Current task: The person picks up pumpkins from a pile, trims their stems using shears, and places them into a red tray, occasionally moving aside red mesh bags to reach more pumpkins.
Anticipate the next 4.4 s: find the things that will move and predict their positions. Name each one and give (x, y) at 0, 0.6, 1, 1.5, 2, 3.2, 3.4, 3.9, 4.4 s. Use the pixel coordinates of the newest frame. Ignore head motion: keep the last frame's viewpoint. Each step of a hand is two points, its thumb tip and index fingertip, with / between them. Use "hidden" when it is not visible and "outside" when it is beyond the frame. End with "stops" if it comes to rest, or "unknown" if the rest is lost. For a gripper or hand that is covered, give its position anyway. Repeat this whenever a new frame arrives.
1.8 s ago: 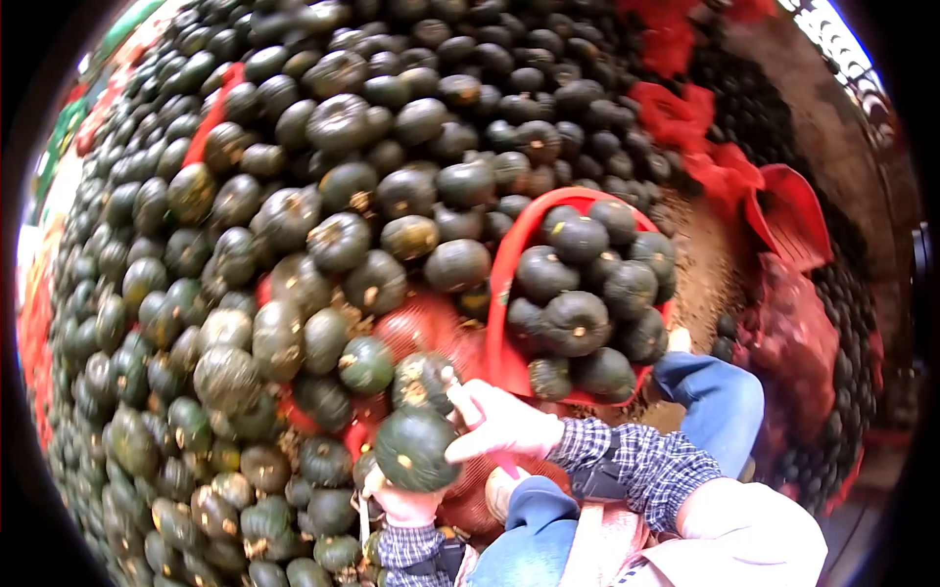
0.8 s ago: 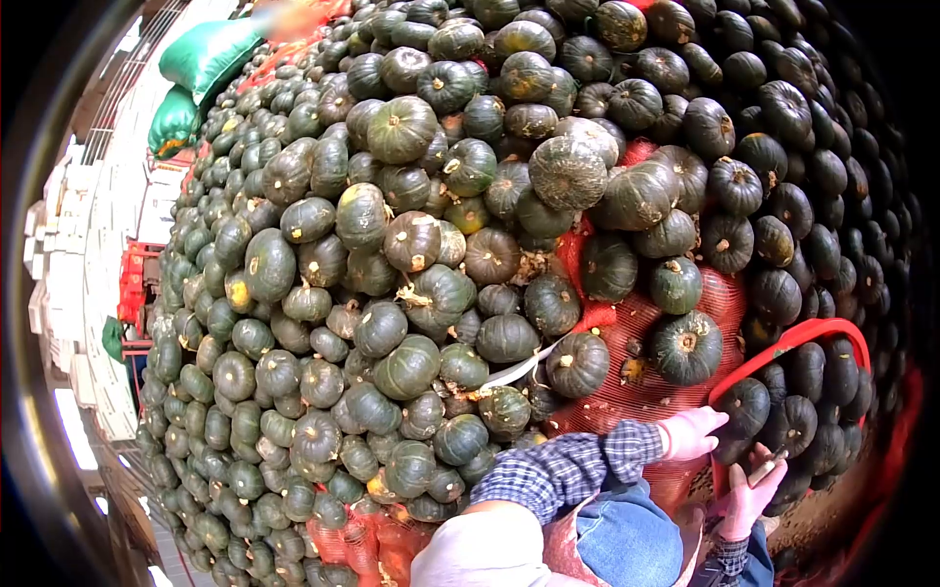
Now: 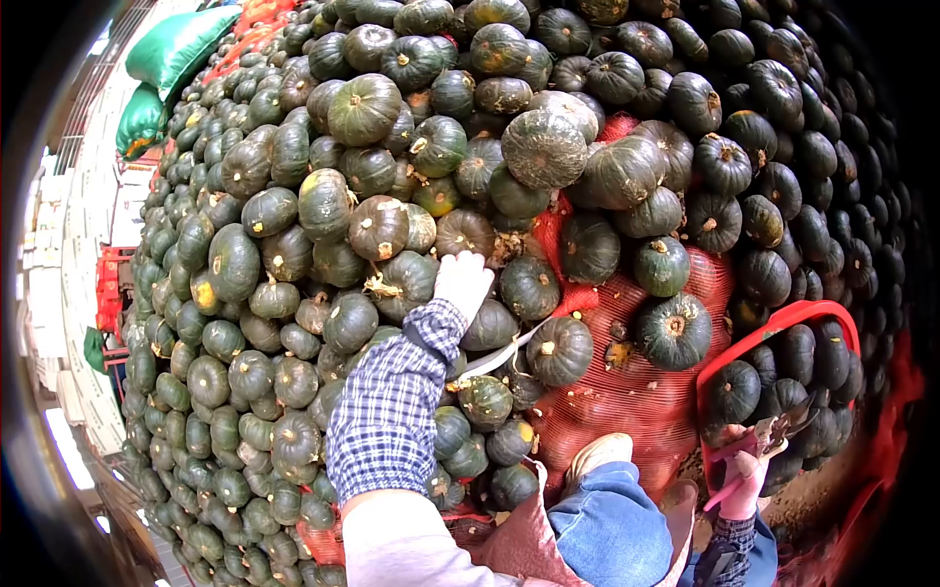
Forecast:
pink-handled pruning shears: (764, 439) (763, 439) (747, 430) (721, 365) (723, 369) (716, 416) (711, 416) (718, 410) (707, 425)
dark green pumpkin: (473, 286) (474, 283) (504, 268) (654, 332) (655, 373) (655, 398) (653, 398) (654, 408) (665, 418)
left hand: (477, 280)/(476, 275) (480, 281)/(484, 272) (454, 272)/(501, 220) (593, 287)/(687, 294) (622, 305)/(685, 332) (655, 431)/(646, 360) (655, 432)/(650, 361) (659, 438)/(653, 364) (647, 434)/(683, 374)
right hand: (739, 456)/(748, 421) (746, 451)/(755, 421) (724, 441)/(749, 403) (718, 388)/(763, 350) (748, 382)/(772, 321) (678, 444)/(710, 390) (700, 442)/(738, 395) (718, 440)/(753, 394) (708, 466)/(747, 397)

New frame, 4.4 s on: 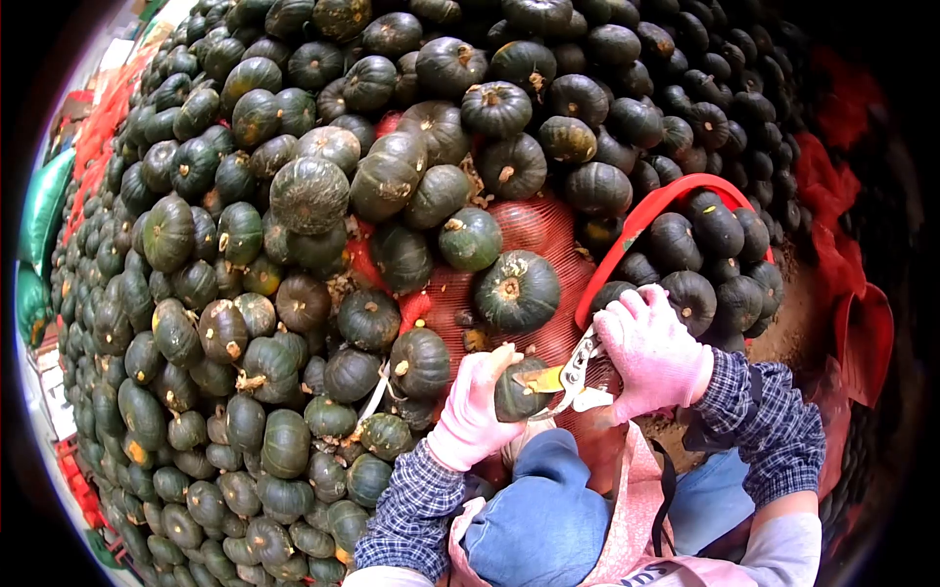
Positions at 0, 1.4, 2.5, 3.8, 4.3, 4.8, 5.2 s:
pink-handled pruning shears: (576, 374) (625, 340) (758, 372) (804, 310) (802, 275) (702, 274) (674, 273)
dark green pumpkin: (524, 389) (547, 367) (757, 347) hidden (719, 364) stops
dark green pumpkin with a yellow spot: (524, 69) (524, 69) (524, 69) (538, 64) (642, 195) (629, 270) (605, 268)
left hand: (522, 407)/(509, 343) (545, 374)/(530, 315) (590, 381)/(590, 337) (552, 74)/(533, 31) (645, 182)/(641, 156) (589, 212)/(653, 213) (563, 243)/(610, 220)
right hand: (603, 412)/(608, 327) (586, 375)/(598, 335) (752, 357)/(774, 350) (786, 303)/(813, 296) (796, 287)/(815, 261) (717, 305)/(747, 252) (690, 290)/(708, 273)

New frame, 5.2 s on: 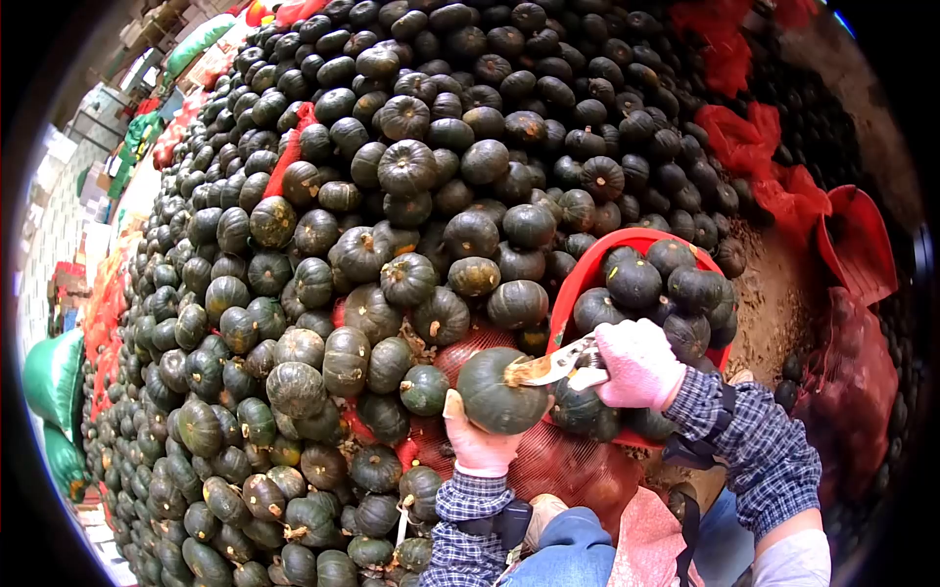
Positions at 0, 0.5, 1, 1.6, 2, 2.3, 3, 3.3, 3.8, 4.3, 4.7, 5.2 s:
pink-handled pruning shears: (570, 362) (651, 337) (801, 386) (768, 368) (757, 365) (710, 376) (748, 388) (732, 397) (692, 426) (717, 446) (720, 382) (699, 389)
dark green pumpkin with a yellow spot: (502, 389) (587, 374) (757, 382) (728, 361) stops
dark green pumpkin: (472, 235) (472, 235) (478, 238) (514, 275) (561, 341) (602, 355) (647, 333) (640, 341) stops
dark green pumpkin: (529, 225) (529, 225) (529, 225) (529, 225) (529, 225) (529, 225) (529, 225) (529, 225) (529, 225) (532, 215) (553, 248) (552, 390)
left hand: (442, 394)/(493, 350) (534, 318)/(546, 311) (468, 246)/(484, 211) (515, 265)/(529, 253) (563, 319)/(607, 306) (574, 335)/(583, 316) (661, 362)/(671, 335) (650, 363)/(642, 309) (553, 327)/(530, 282) (550, 235)/(531, 200) (496, 236)/(547, 213) (505, 369)/(563, 349)
right hand: (591, 369)/(603, 346) (612, 395)/(626, 346) (763, 397)/(777, 369) (754, 373)/(767, 349) (724, 382)/(754, 334) (681, 406)/(695, 364) (718, 411)/(729, 384) (713, 408)/(721, 384) (672, 439)/(680, 422) (699, 471)/(703, 441) (695, 415)/(725, 365) (672, 421)/(675, 382)

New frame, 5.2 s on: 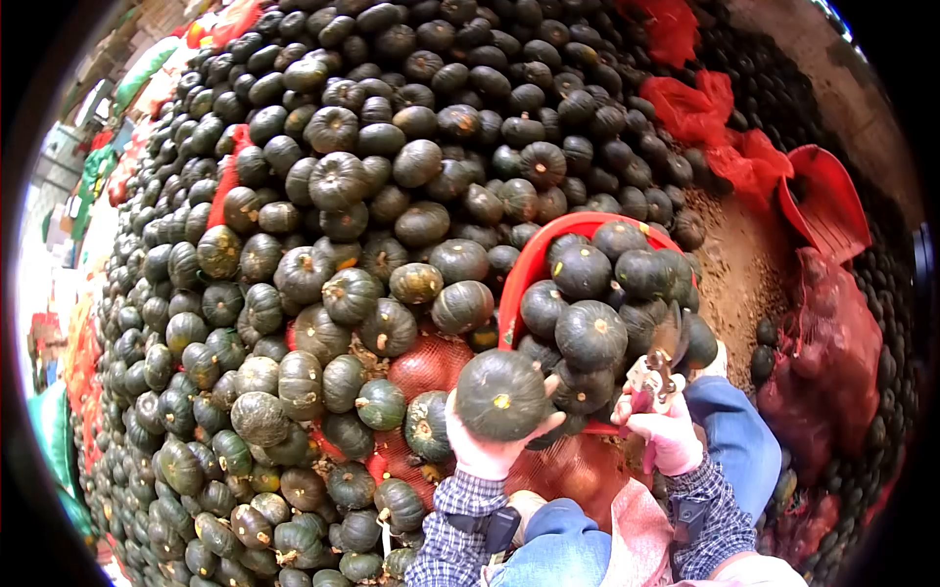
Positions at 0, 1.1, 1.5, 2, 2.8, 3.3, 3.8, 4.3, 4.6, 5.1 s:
pink-handled pruning shears: (655, 382) (705, 378) (746, 362) (796, 357) (785, 374) (705, 341) (541, 323) (505, 352) (465, 375) (554, 365)
dark green pumpkin: (501, 395) (522, 372) stops
dark green pumpkin: (344, 220) (344, 220) (344, 220) (344, 220) (345, 217) (339, 209) (463, 324) (426, 387) (409, 416) (505, 431)
left hand: (444, 381)/(505, 353) (460, 317)/(439, 291) (413, 244)/(405, 229) (385, 244)/(386, 233) (359, 222)/(320, 215) (318, 215)/(364, 193) (388, 315)/(464, 283) unknown
right hand: (628, 418)/(628, 376) (687, 408)/(683, 377) (745, 393)/(722, 369) (763, 355)/(746, 346) (780, 376)/(765, 372) (691, 376)/(698, 321) (559, 360)/(589, 286) (537, 360)/(545, 325) (493, 388)/(501, 364) (536, 428)/(529, 385)

